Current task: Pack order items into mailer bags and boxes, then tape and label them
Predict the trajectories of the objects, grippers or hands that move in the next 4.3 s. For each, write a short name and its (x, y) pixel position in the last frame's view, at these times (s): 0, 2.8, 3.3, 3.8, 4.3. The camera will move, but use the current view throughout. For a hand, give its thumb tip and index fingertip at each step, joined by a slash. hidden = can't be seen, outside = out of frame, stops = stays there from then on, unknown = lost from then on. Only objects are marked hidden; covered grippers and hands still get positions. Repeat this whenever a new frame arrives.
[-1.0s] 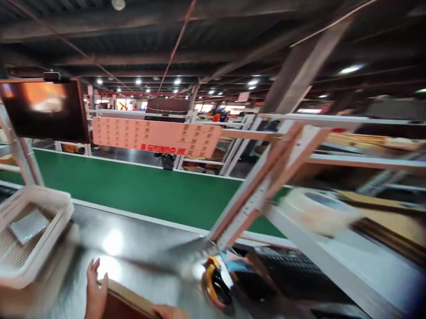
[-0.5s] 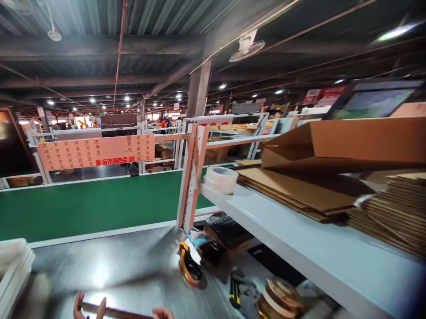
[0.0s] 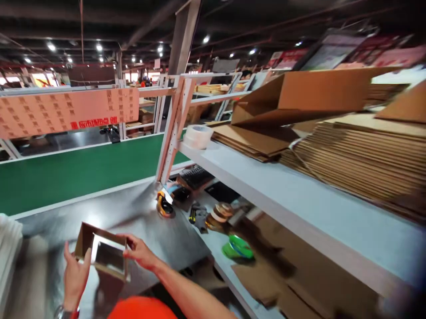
small brown cardboard box: (103, 252) (108, 271) (104, 275) (103, 273) hidden
yellow tape dispenser: (164, 204) (109, 248) (110, 250) (115, 254) (114, 255)
left hand: (90, 249)/(71, 244) (89, 246)/(91, 243) (92, 235)/(95, 251) (76, 259)/(78, 269) unknown
right hand: (123, 258)/(116, 238) (109, 241)/(111, 242) (112, 245)/(114, 246) (116, 264)/(116, 254) (114, 264)/(115, 255)

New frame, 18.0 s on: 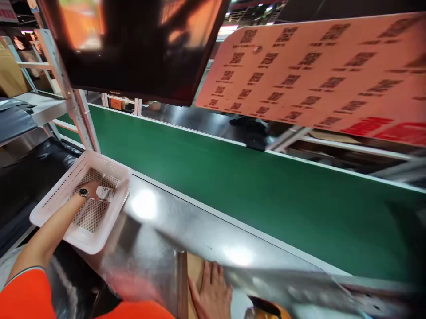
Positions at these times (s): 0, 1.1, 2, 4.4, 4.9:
small brown cardboard box: (194, 285) (199, 294) stops
white shipping label: (104, 193) outside outside outside (204, 288)
left hand: (102, 189)/(98, 187) outside outside outside outside
right hand: (192, 274)/(205, 260) outside outside outside (208, 298)/(214, 312)

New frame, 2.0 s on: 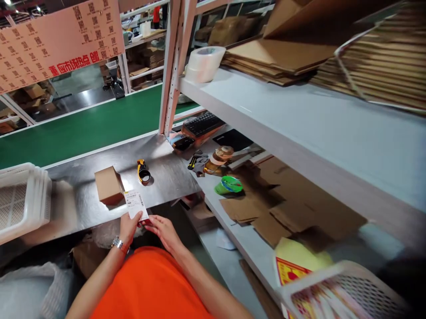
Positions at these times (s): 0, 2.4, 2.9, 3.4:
white shipping label: (136, 206) (142, 199) (110, 183) (115, 184)
left hand: (143, 211)/(142, 213) (133, 209)/(135, 212) (101, 209)/(99, 211) (96, 204)/(96, 205)
right hand: (148, 216)/(145, 218) (132, 201)/(133, 203) (112, 184)/(118, 186) (120, 187)/(123, 186)

